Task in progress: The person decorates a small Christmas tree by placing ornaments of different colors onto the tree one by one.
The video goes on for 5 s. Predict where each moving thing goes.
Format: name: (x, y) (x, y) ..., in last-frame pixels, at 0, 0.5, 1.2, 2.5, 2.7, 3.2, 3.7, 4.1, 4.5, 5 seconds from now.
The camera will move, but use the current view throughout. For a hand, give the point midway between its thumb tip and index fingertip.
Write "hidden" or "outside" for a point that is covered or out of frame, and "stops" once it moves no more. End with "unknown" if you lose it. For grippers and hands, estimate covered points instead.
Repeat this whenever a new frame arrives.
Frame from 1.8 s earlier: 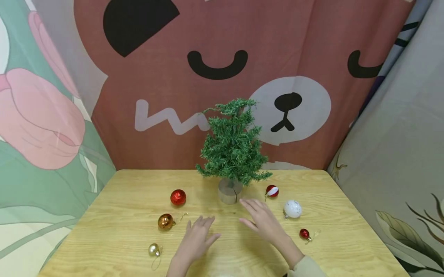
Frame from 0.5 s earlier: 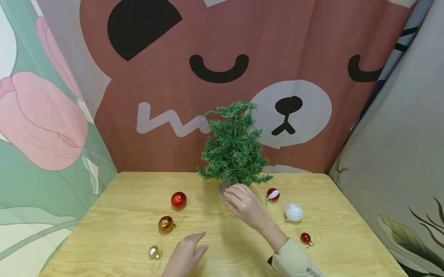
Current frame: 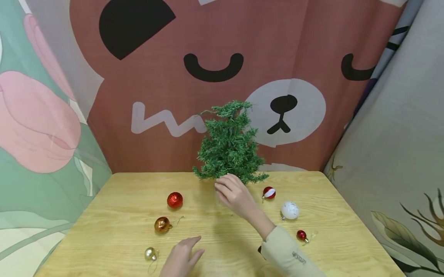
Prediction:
left hand: (205, 245) (200, 248) (193, 253) (171, 254) (165, 253) (155, 248) (148, 247) (148, 248) (150, 251) (152, 252)
right hand: (216, 188) (212, 179) (211, 170) stops

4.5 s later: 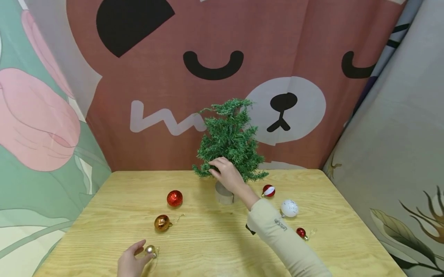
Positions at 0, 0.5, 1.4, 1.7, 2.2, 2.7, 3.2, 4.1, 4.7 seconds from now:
small pale gold ball ornament: (151, 251) (151, 251) (153, 250) (154, 251) (155, 248) (159, 238) (166, 227) (177, 213) (185, 203)
left hand: (151, 249) (152, 250) (156, 251) (156, 251) (157, 249) (161, 238) (168, 229) (180, 214) (188, 204)

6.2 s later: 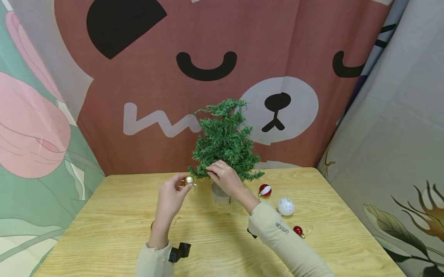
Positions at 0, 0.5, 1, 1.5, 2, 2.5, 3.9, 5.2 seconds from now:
small pale gold ball ornament: (189, 181) (191, 176) (192, 170) (193, 168) (194, 167) (193, 168) (192, 173) (196, 178)
left hand: (191, 180) (193, 175) (195, 169) (195, 167) (197, 166) (196, 167) (194, 172) (199, 176)

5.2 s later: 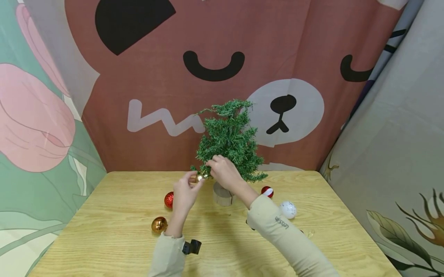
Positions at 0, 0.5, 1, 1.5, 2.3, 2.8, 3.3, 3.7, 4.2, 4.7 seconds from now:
small pale gold ball ornament: (200, 178) (203, 182) (205, 184) stops
left hand: (203, 176) (206, 182) (208, 184) (209, 184) (210, 183) (210, 183) (210, 185) (211, 186) (210, 187) (208, 190)
right hand: (210, 168) (211, 168) (212, 168) (211, 168) (211, 168) (211, 168) (212, 160) (212, 154) (217, 146) (220, 141)

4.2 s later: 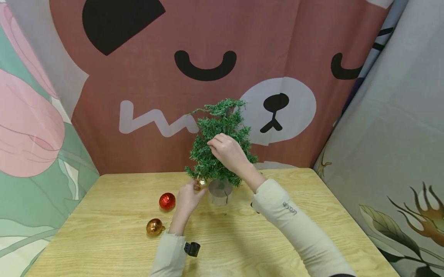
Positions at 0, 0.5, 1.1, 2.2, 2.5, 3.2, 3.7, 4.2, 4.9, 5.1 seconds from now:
left hand: (205, 187) (203, 190) (200, 195) (190, 202) (182, 203) (166, 205) (159, 211) (158, 217) (156, 221) (156, 221)
right hand: (210, 146) (213, 141) stops

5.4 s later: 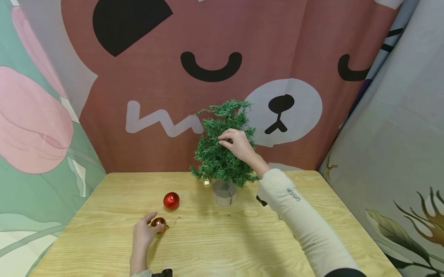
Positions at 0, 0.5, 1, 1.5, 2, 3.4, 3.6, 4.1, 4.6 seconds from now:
shiny copper ball ornament: (158, 225) (159, 225) (159, 224) (159, 221) (159, 215) (165, 194) (166, 192) (167, 187) (167, 180)
left hand: (160, 220) (161, 221) (160, 221) (158, 219) (157, 213) (165, 192) (166, 189) (168, 185) (170, 178)

